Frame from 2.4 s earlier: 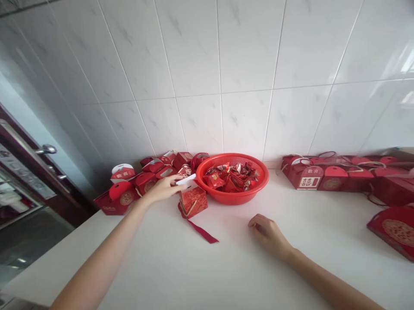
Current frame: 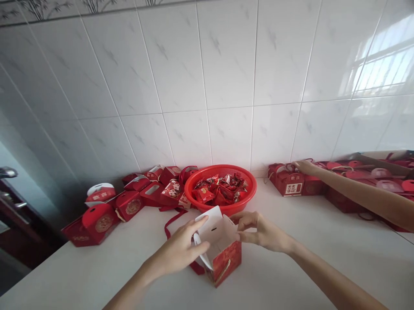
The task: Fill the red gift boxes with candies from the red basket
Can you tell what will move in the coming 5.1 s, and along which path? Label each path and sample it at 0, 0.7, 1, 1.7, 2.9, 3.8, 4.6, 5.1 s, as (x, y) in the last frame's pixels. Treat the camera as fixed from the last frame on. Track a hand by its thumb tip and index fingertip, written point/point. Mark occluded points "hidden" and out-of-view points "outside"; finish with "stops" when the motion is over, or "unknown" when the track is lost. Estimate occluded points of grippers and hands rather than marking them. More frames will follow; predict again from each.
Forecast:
bunch of red wrapped candies: hidden hidden hidden (225, 195) (229, 183) (234, 181) (233, 182) (231, 181)
red and white candy packet with heart: hidden (233, 180) (232, 171) (244, 190) (239, 194) (242, 194) (241, 194) hidden
left hand: (204, 245)/(207, 217) (230, 180)/(231, 180) (230, 172)/(229, 162) (213, 195)/(223, 193) (221, 181)/(230, 172) (204, 181)/(210, 182) (218, 183)/(219, 186) (222, 176)/(220, 184)

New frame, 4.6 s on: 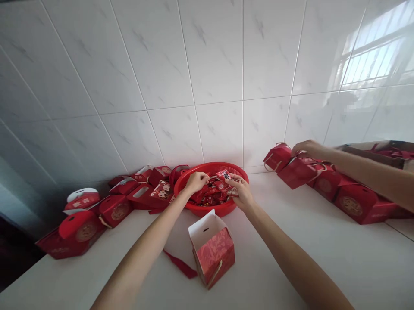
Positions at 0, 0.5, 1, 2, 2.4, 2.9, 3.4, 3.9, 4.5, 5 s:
bunch of red wrapped candies: (224, 180) (222, 179) (219, 181) (193, 207) (208, 232) (208, 240) (215, 246) hidden hidden hidden
red and white candy packet with heart: (232, 192) hidden hidden hidden hidden hidden (225, 290) (225, 290) outside hidden
left hand: (210, 181)/(211, 184) (214, 175)/(212, 182) (215, 180)/(217, 176) (202, 233)/(205, 220) (193, 250)/(209, 222) (196, 253)/(212, 220) (202, 254)/(216, 228) (203, 245)/(210, 217) stops
right hand: (225, 179)/(230, 175) (225, 179)/(230, 175) (223, 181)/(227, 175) (201, 209)/(198, 199) (215, 229)/(205, 228) (212, 229)/(200, 228) (205, 204)/(208, 207) (217, 267)/(210, 268) (246, 297)/(245, 309) (212, 211)/(204, 212)

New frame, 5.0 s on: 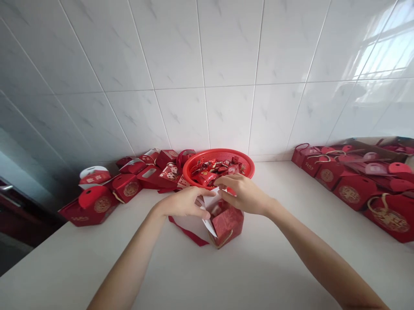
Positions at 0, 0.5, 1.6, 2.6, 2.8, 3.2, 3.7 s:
red patterned gift box with gold cord: (224, 220) (225, 221) (231, 217) (246, 210) (247, 208) (252, 203) (286, 181)
left hand: (211, 218)/(218, 196) (214, 209)/(223, 195) (231, 208)/(232, 204) (241, 207)/(246, 199) (242, 207)/(243, 198) (246, 210)/(244, 194) (247, 227)/(250, 220)
right hand: (222, 190)/(215, 191) (236, 210)/(231, 208) (242, 205)/(233, 207) (255, 209)/(245, 205) (261, 210)/(250, 199) (252, 234)/(243, 214) (286, 197)/(285, 190)

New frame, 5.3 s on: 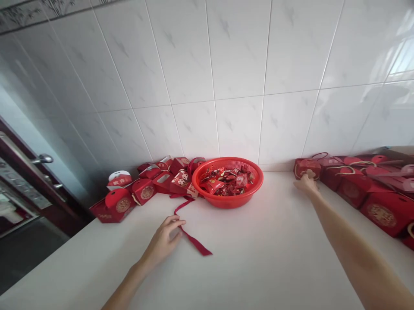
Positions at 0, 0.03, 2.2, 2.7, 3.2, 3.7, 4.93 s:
dark red gift box with red cord: (113, 207) (113, 207) (113, 207) (114, 207) (175, 219) (243, 231) (232, 229)
dark red ribbon: (182, 226) (182, 226) (184, 197) stops
left hand: (182, 229)/(187, 226) (181, 230)/(187, 226) (180, 197)/(181, 193) (126, 183)/(124, 181) unknown

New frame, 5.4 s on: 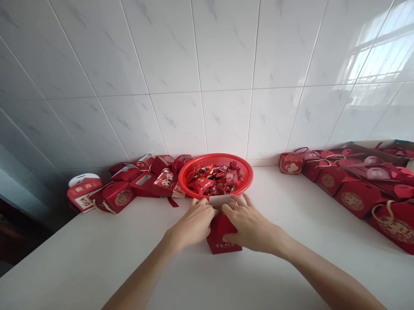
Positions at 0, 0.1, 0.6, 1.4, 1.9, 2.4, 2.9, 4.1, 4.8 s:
bunch of red candy packets: hidden hidden hidden hidden hidden (230, 176) (231, 165) (240, 156) (242, 156)
left hand: (208, 220)/(217, 227) (209, 220)/(216, 229) (233, 234)/(228, 216) (235, 246)/(229, 199) (228, 218)/(231, 205) (230, 180)/(232, 178) (224, 167)/(225, 173) (228, 184)/(231, 179) (220, 162)/(219, 165)
right hand: (225, 238)/(227, 227) (229, 235)/(228, 227) (234, 241)/(240, 236) (244, 236)/(240, 231) (244, 197)/(241, 197) (230, 163)/(230, 163) (236, 163)/(237, 160) (239, 159)/(245, 162) (241, 157)/(241, 160)

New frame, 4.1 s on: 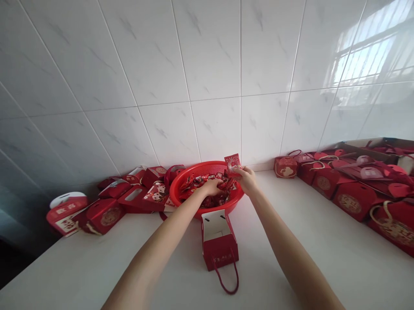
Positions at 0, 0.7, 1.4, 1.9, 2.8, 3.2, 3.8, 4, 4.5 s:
left hand: (223, 193)/(226, 188) (213, 171)/(212, 175) (210, 171)/(213, 176) (219, 193)/(219, 194) (217, 177)/(220, 181) (217, 175)/(213, 177) (224, 182)/(223, 186) (224, 174)/(223, 180) (223, 170)/(223, 174)
right hand: (232, 168)/(239, 170) (233, 166)/(234, 168) (232, 167)/(233, 168) (231, 168)/(232, 170) (232, 168)/(233, 170) (232, 168)/(233, 170) (232, 168)/(234, 170) (233, 165)/(235, 168) (225, 171)/(229, 169)

